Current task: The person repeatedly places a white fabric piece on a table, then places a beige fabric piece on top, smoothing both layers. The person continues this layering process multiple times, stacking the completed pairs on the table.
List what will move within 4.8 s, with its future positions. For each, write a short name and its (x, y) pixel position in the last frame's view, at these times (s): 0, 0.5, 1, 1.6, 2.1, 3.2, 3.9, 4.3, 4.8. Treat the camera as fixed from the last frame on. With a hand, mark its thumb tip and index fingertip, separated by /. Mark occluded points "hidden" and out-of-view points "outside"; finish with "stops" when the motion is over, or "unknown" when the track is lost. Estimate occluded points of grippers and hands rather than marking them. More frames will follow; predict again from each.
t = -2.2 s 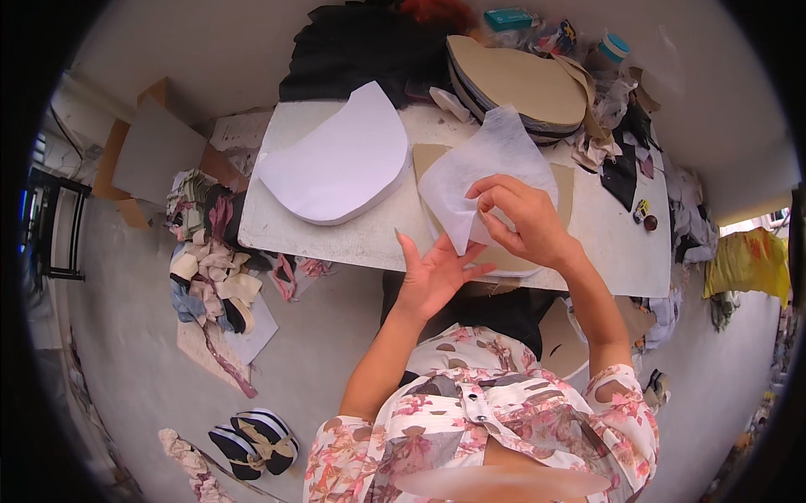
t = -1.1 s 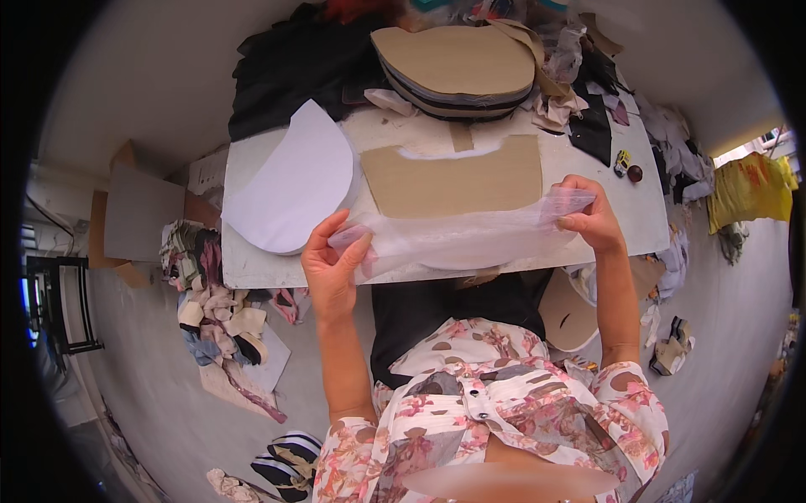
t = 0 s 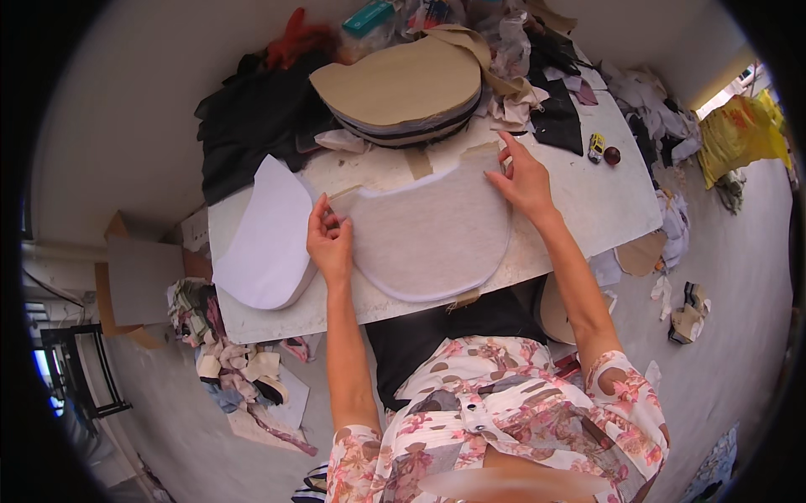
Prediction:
curved beige fabric piece: (401, 84) (401, 84) (401, 84) (394, 81) (391, 152) (367, 205) (423, 251) (428, 236) (427, 237)
left hand: (344, 220)/(324, 197) (395, 233)/(384, 209) (402, 237)/(364, 195) (350, 156)/(371, 151) (354, 139)/(347, 125) (265, 205)/(260, 179) (299, 230)/(312, 217) (346, 210)/(348, 218) (344, 210)/(333, 213)
right hand: (489, 176)/(497, 140) (452, 227)/(445, 183) (455, 181)/(460, 149) (401, 121)/(400, 119) (407, 115)/(393, 115) (464, 166)/(466, 154) (529, 168)/(511, 156) (497, 169)/(497, 165) (492, 171)/(500, 164)

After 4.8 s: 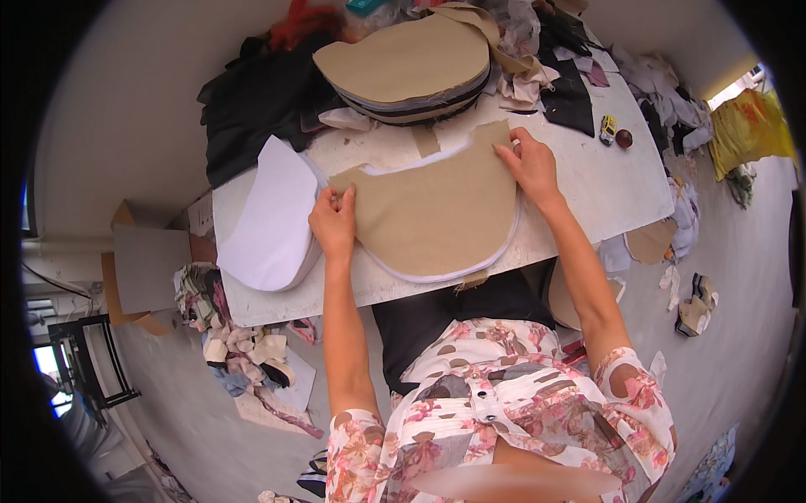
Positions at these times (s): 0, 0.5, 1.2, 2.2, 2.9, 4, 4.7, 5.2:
sheer white fabric piece: (271, 223) (271, 223) (271, 223) (268, 223) (264, 230) (259, 242) (287, 185) (331, 255)
left hand: (350, 190)/(339, 192) (351, 187)/(341, 190) (415, 219)/(391, 180) (237, 279)/(235, 267) (261, 261)/(241, 258) (239, 253)/(249, 271) (244, 263)/(247, 281) (284, 291)/(351, 234)
right hand: (501, 150)/(510, 143) (437, 265)/(416, 258) (473, 204)/(468, 160) (288, 251)/(294, 245) (282, 230)/(290, 231) (288, 244)/(290, 241) (363, 90)/(338, 100) (405, 239)/(403, 230)

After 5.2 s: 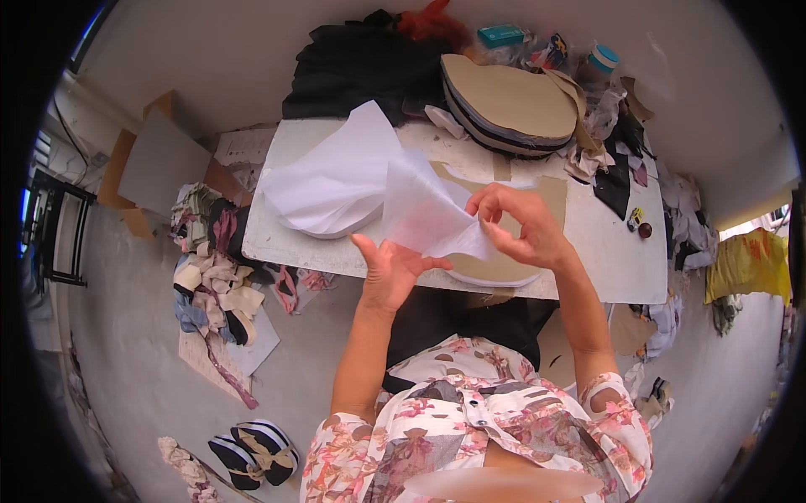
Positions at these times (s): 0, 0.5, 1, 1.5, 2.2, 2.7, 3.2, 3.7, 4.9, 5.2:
sheer white fabric piece: (428, 211) (424, 274) (422, 289) (490, 242) (491, 231) (493, 229) (506, 230) stops
beige fabric scrap strip: (573, 93) (573, 93) (573, 93) (573, 93) (573, 93) (573, 93) (573, 93) (573, 93) (566, 100) (558, 36)
left hand: (350, 229)/(430, 209) (394, 289)/(397, 271) (327, 275)/(332, 269) (410, 192)/(410, 200) (413, 183)/(406, 188) (418, 185)/(401, 170) (457, 214)/(448, 179) (453, 211)/(443, 176) (463, 218)/(451, 180) (462, 227)/(449, 188)
right hand: (486, 228)/(487, 221) (408, 295)/(378, 257) (500, 261)/(504, 249) (564, 209)/(558, 215) (548, 201)/(555, 206) (551, 196)/(564, 190) (515, 222)/(528, 191) (510, 216)/(524, 186) (574, 141)/(581, 132) (596, 22)/(600, 15)

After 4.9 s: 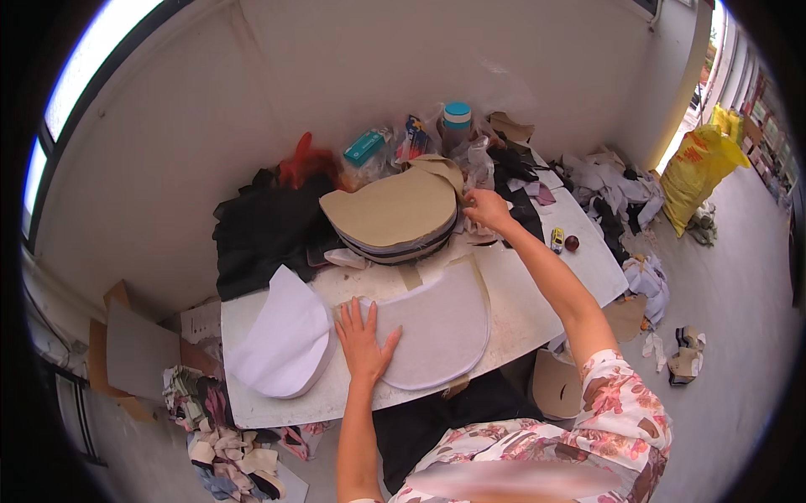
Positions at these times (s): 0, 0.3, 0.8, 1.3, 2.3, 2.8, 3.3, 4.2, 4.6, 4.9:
beige fabric scrap strip: (443, 172) (407, 120) (388, 143) stops
curved beige fabric piece: (393, 209) (393, 209) (388, 210) (388, 208) (360, 278) (401, 318) (417, 337) (415, 343) (417, 339) (427, 341)
left hand: (398, 333)/(373, 306) (400, 341)/(374, 313) (395, 341)/(370, 310) (345, 277)/(358, 269) (301, 276)/(297, 266) (300, 320)/(305, 304) (336, 325)/(342, 319) (349, 320)/(336, 324) (351, 322)/(332, 319) (396, 330)/(373, 303)
right hand: (465, 209)/(467, 196) (425, 91)/(428, 80) (384, 222)/(387, 215) (392, 230)/(393, 228) (440, 243)/(436, 235) (486, 241)/(471, 239) (477, 265)/(469, 269) (440, 306)/(422, 300) (452, 362)/(444, 365) (438, 329)/(426, 297)

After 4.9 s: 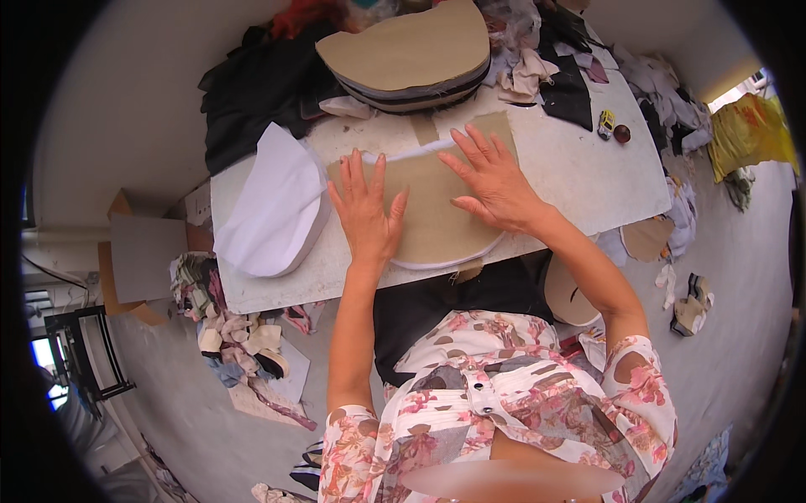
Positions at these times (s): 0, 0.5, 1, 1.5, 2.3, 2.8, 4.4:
left hand: (403, 194)/(378, 159) (405, 208)/(382, 174) (402, 223)/(378, 184) (403, 222)/(377, 186) (397, 222)/(377, 187) (394, 224)/(377, 190) (392, 206)/(379, 176)
right hand: (455, 197)/(444, 156) (478, 165)/(475, 131) outside outside outside outside (631, 445)/(554, 457)

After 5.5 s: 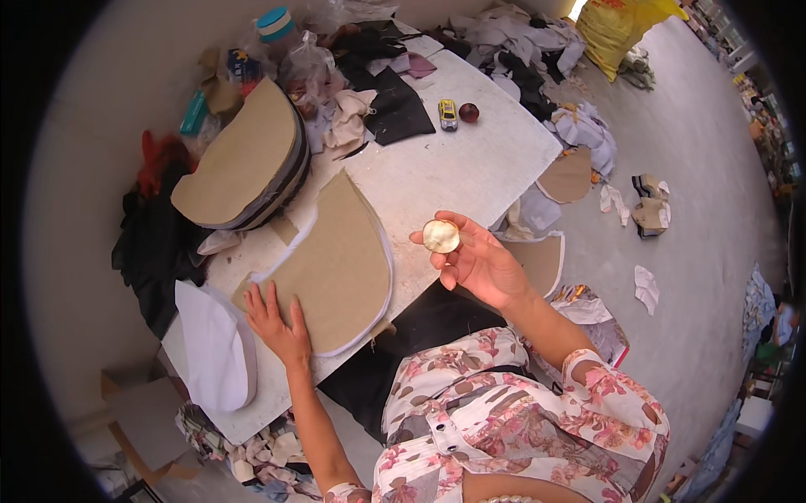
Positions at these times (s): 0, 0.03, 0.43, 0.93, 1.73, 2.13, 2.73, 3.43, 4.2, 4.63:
small round plum: (441, 236) (445, 234) (498, 189) (501, 182) stops
sheer white fabric piece: (214, 348) (214, 348) (214, 348) (214, 348) (214, 348) (214, 348) (221, 342) (288, 404) (342, 360) (336, 285)
left hand: (293, 301)/(271, 283) (293, 301)/(271, 283) (294, 302)/(273, 284) (304, 301)/(276, 282) (264, 401)/(253, 396) (262, 418)/(252, 418) (235, 425)/(244, 407) (254, 423)/(247, 420) (255, 382)/(259, 381) (260, 311)/(264, 310)
right hand: (468, 233)/(435, 217) (468, 231)/(436, 216) (500, 184)/(492, 180) (520, 162)/(523, 157) (226, 191)/(230, 182) (217, 341)/(213, 336) (239, 377)/(236, 376) (276, 425)/(252, 433) (378, 259)/(384, 251) (361, 199)/(371, 201)

